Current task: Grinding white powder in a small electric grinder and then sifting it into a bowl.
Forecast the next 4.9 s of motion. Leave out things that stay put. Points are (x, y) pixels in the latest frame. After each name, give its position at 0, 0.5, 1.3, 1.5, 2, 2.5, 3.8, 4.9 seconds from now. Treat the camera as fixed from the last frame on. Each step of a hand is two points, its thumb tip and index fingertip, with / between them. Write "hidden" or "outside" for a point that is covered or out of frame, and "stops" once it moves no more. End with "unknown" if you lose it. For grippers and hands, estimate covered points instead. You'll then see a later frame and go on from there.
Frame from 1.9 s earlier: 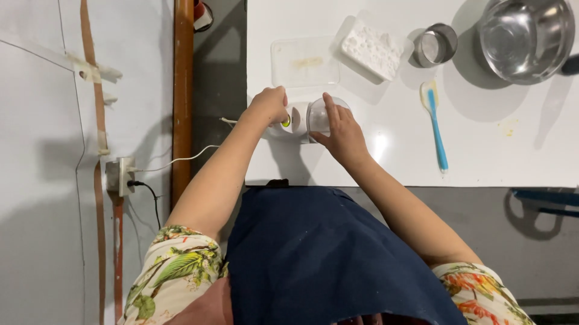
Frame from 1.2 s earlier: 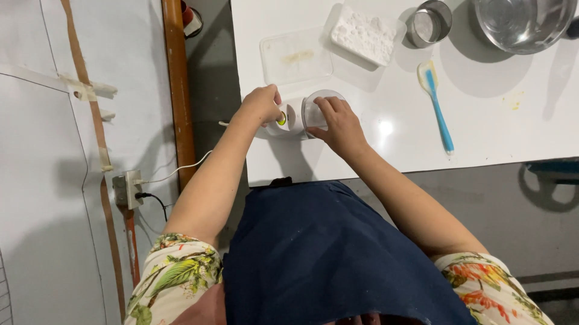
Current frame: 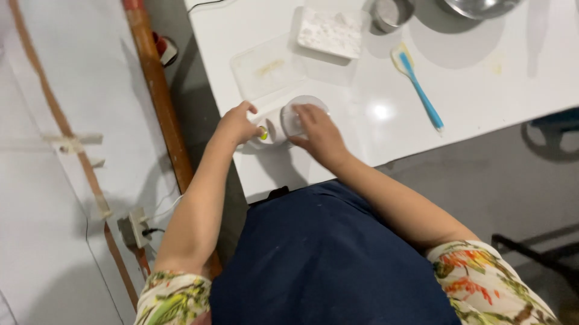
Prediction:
white electric grinder base with green button: (272, 131) (305, 121) (303, 131) (290, 126) (287, 123) (285, 123) (288, 123) (292, 137)
clear round grinder lid: (303, 117) (325, 113) (318, 123) (309, 121) (302, 121) (301, 121) (306, 120) (310, 138)
clear grinder cup with blade and powder: (301, 122) (317, 119) (312, 127) (304, 124) (299, 124) (298, 124) (302, 123) (303, 141)
left hand: (262, 135)/(253, 114) (266, 133)/(255, 113) (253, 137)/(239, 109) (248, 136)/(231, 109) (244, 135)/(224, 106) (245, 135)/(225, 109) (245, 136)/(225, 108) (243, 112)/(232, 101)
right hand: (289, 140)/(294, 103) (299, 133)/(294, 104) (272, 133)/(286, 104) (271, 134)/(277, 105) (274, 132)/(274, 108) (274, 133)/(273, 108) (272, 130)/(274, 104) (294, 103)/(294, 88)

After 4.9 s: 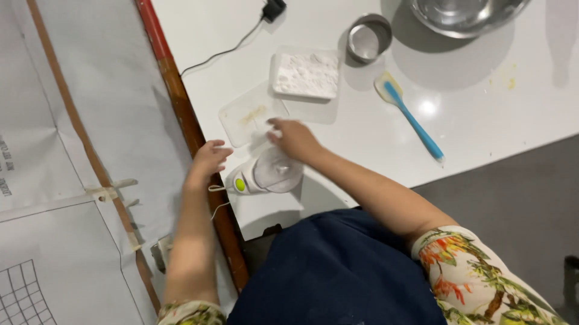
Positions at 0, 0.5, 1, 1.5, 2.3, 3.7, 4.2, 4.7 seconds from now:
translucent rectangular container lid: (252, 115) (252, 126) (307, 72) (308, 68) (323, 69) stops
white electric grinder base with green button: (249, 180) (249, 180) (249, 180) (249, 180) (247, 175) (263, 187) (263, 183) (266, 180)
clear round grinder lid: (278, 170) (278, 170) (278, 170) (278, 170) (280, 160) (295, 166) stops
clear grinder cup with blade and powder: (279, 172) (279, 172) (279, 172) (279, 172) (283, 161) (296, 166) stops
left hand: (232, 151)/(225, 142) (222, 123)/(226, 125) (256, 89)/(251, 86) (290, 109)/(284, 88) (250, 172)/(244, 167) (254, 185)/(244, 175) (250, 188)/(240, 168) (249, 186)/(241, 165)
right hand: (270, 136)/(270, 121) (291, 129)/(285, 115) (337, 58)/(338, 68) (338, 78)/(341, 54) (286, 179)/(274, 159) (269, 182)/(281, 166) stops

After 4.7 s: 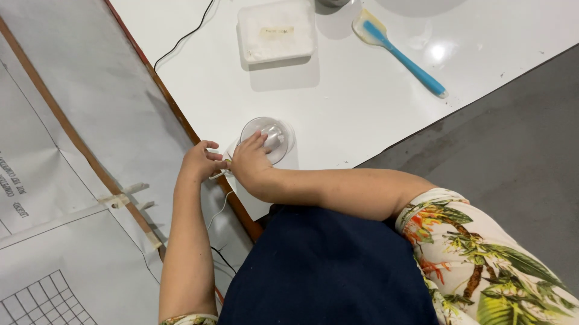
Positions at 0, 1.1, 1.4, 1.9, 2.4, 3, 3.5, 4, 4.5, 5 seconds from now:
clear round grinder lid: (264, 139) (260, 137) (259, 137) (261, 135) (262, 133) (264, 127) (270, 123) (267, 121) (268, 124) (272, 124)
clear grinder cup with blade and powder: (271, 140) (266, 137) (265, 137) (266, 136) (267, 135) (267, 130) (270, 129) (267, 126) (268, 129) (270, 131)
left hand: (226, 168)/(216, 149) (225, 164)/(214, 150) (225, 164)/(213, 148) (226, 161)/(214, 148) (226, 161)/(215, 148) (228, 156)/(216, 144) (231, 150)/(215, 139) (230, 152)/(216, 138) (232, 157)/(217, 141) (235, 157)/(220, 142)
right hand: (244, 159)/(248, 138) (250, 158)/(236, 135) (250, 157)/(235, 135) (249, 155)/(235, 134) (248, 154)/(236, 132) (249, 147)/(239, 128) (263, 130)/(261, 116) (260, 131)/(253, 100) (276, 134)/(271, 106) (275, 134)/(273, 105)

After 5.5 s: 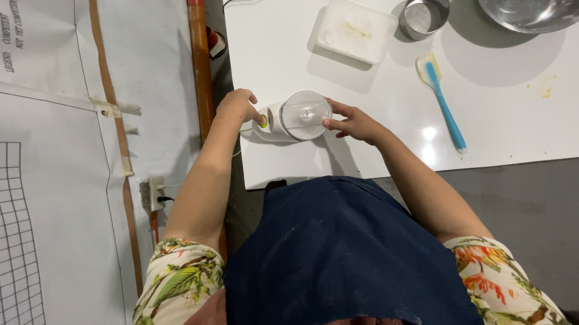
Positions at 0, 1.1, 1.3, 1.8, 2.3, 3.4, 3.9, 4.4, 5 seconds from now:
right hand: (322, 122)/(323, 99) (322, 123)/(324, 100) (322, 123)/(324, 100) (322, 121)/(324, 98) (322, 122)/(323, 100) (325, 121)/(325, 101) (325, 121)/(325, 100) (325, 121)/(326, 101) (308, 129)/(296, 97)

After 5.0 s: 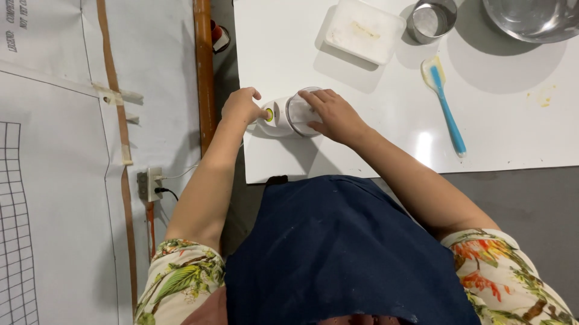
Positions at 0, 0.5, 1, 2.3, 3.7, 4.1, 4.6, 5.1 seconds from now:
clear round grinder lid: (309, 111) (312, 109) (318, 109) (326, 106) (387, 96) (391, 126) (388, 130) (388, 130)
clear grinder cup with blade and powder: (307, 116) (308, 112) (311, 113) (316, 112) (323, 113) (323, 113) (320, 113) (319, 113)
left hand: (267, 121)/(256, 101) (268, 118)/(260, 99) (272, 120)/(265, 96) (288, 134)/(278, 100) (297, 141)/(292, 95) (301, 144)/(293, 96) (305, 140)/(297, 99) (307, 141)/(298, 101)
right hand: (311, 127)/(300, 94) (312, 127)/(311, 76) (313, 125)/(317, 72) (321, 117)/(293, 92) (384, 102)/(368, 75) (367, 125)/(366, 106) (340, 125)/(349, 109) (341, 125)/(349, 109)

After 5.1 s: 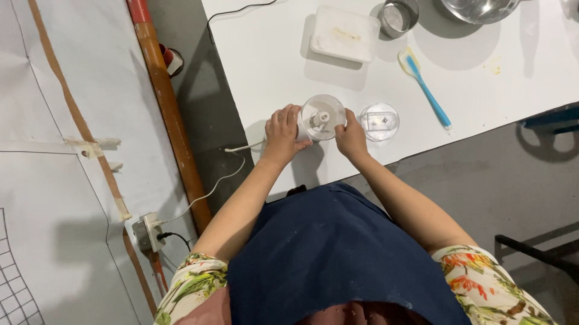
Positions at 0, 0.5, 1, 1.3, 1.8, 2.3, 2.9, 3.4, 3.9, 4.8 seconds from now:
white electric grinder base with green button: (299, 128) (300, 125) (303, 126) (309, 123) (326, 127) (329, 130) (350, 120) (359, 121) stops
clear round grinder lid: (378, 122) (378, 122) (378, 122) (378, 122) (378, 122) (378, 122) (378, 122) (369, 142) (338, 112) (341, 114)
clear grinder cup with blade and powder: (322, 117) (323, 116) (324, 118) (327, 113) (341, 117) (351, 116) (468, 76) (467, 88) (467, 88) (439, 85)
large stainless steel bowl: (480, 7) (480, 7) (480, 7) (480, 7) (480, 7) (480, 7) (480, 7) (480, 7) (480, 7) (473, 108)
left hand: (310, 146)/(299, 108) (311, 145)/(299, 106) (309, 147)/(300, 106) (312, 145)/(300, 105) (313, 149)/(302, 110) (318, 147)/(305, 110) (322, 148)/(308, 108) (372, 159)/(376, 118) (338, 115)/(341, 88) (378, 132)/(379, 73)
right hand: (340, 125)/(345, 108) (342, 125)/(346, 108) (343, 121)/(344, 100) (342, 117)/(342, 97) (344, 117)/(341, 97) (348, 107)/(339, 90) (452, 86)/(454, 68) (443, 89)/(452, 71) (472, 36)/(467, 38) (527, 114)/(524, 103)

